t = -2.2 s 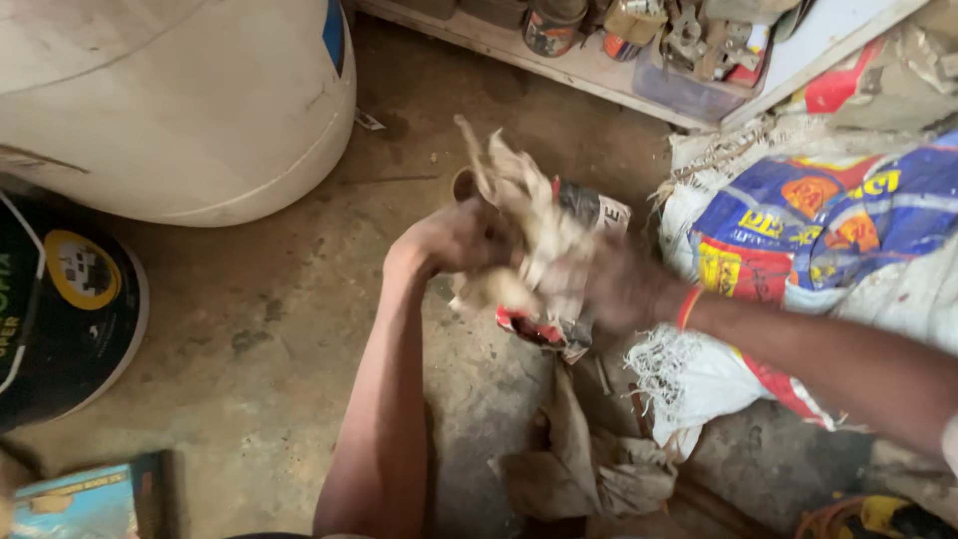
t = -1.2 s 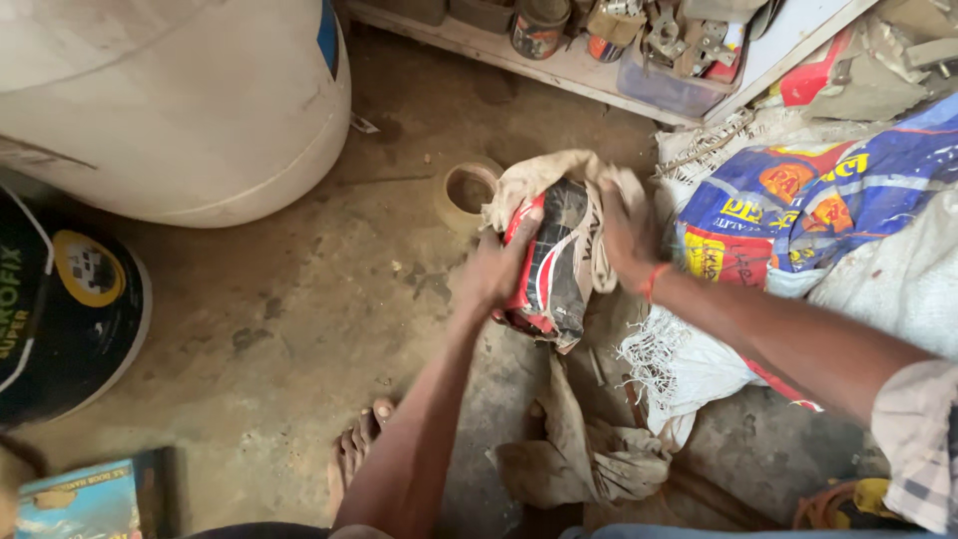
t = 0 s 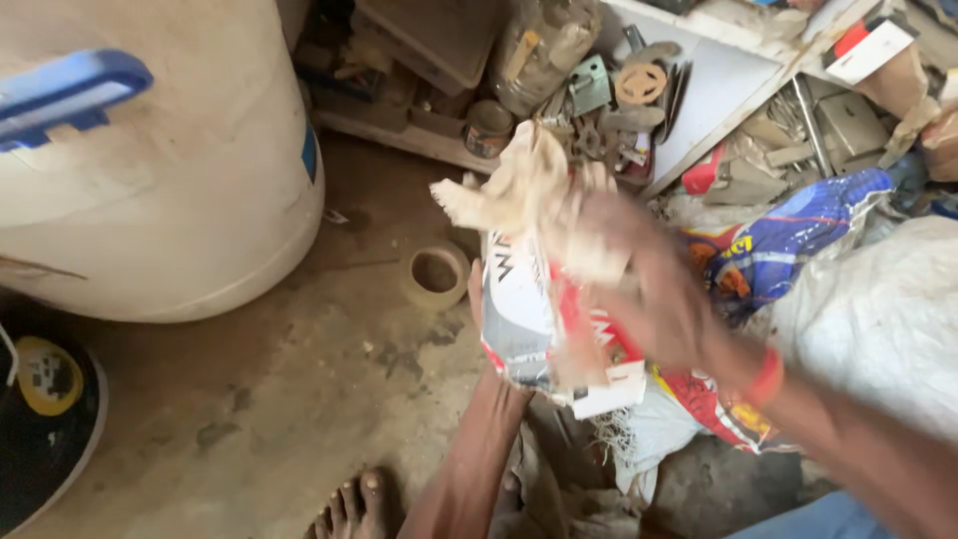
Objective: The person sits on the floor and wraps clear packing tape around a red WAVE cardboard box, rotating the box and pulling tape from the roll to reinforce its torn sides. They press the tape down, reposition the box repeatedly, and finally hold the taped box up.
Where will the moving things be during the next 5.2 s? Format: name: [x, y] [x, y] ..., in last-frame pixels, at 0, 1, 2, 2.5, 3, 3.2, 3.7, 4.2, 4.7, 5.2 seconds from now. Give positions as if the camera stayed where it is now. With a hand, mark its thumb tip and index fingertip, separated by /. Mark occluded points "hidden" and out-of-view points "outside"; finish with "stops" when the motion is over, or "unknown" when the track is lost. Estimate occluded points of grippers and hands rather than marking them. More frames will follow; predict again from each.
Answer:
red WAVE cardboard box: [557, 299] [451, 264] [573, 171] [743, 122] [791, 127] [793, 138] [749, 118] [764, 114] [772, 123] [817, 114]
beige cloth rag: [536, 202] [602, 429] [520, 431] stops
translucent lidded plastic container: [428, 33] [428, 33] [428, 33] [428, 33] [422, 12] [399, 20] outside outside stops
left hand: [479, 259]/[531, 232] [372, 275]/[413, 233] [568, 168]/[511, 78] [451, 75]/[431, 73] [419, 34]/[378, 59] [352, 19]/[334, 38] outside [437, 5]/outside outside outside
right hand: [578, 286]/[556, 236] [574, 384]/[570, 378] [651, 182]/[586, 180] [731, 153]/[656, 135] [751, 154]/[671, 138] [738, 147]/[659, 132] [743, 136]/[658, 126] [732, 116]/[643, 106] [772, 140]/[680, 126] [806, 126]/[716, 81]

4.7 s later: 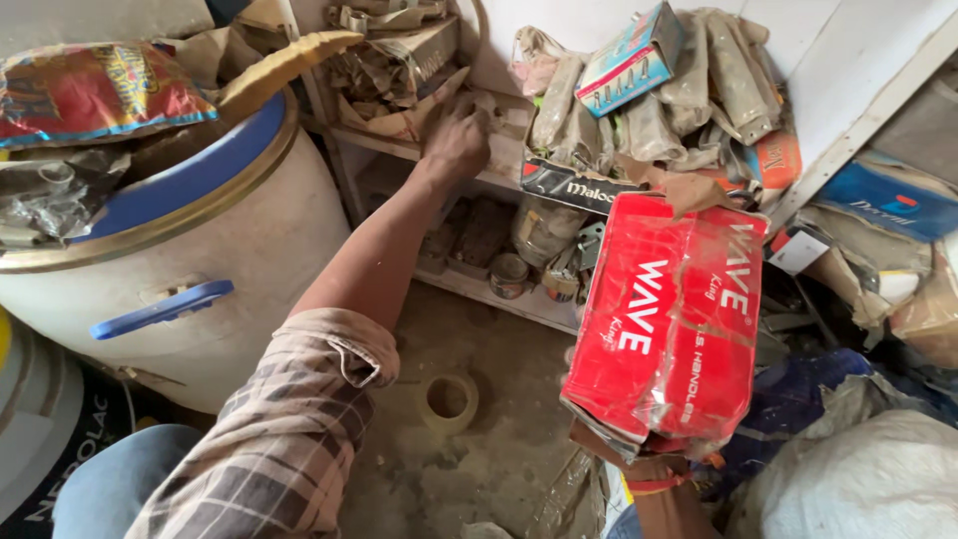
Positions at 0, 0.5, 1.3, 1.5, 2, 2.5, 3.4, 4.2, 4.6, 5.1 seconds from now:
red WAVE cardboard box: [668, 319] [684, 321] [678, 316] [671, 309] [726, 312] [714, 310] [712, 309] [583, 309] [485, 344] [435, 426]
left hand: [478, 120]/[489, 94] [478, 123]/[472, 128] [518, 471]/[504, 463] [510, 437]/[510, 430] [489, 464]/[503, 430] [487, 458]/[498, 418] [527, 283]/[519, 248] [506, 372]/[518, 265] [435, 365]/[457, 313] [412, 419]/[431, 409]
right hand: [670, 332]/[594, 315] [677, 330]/[603, 290] [668, 339]/[605, 296] [662, 348]/[596, 309] [689, 347]/[632, 298] [689, 338]/[629, 287] [689, 326]/[630, 275] [640, 343]/[603, 312] [521, 374]/[523, 336] [474, 431]/[451, 433]

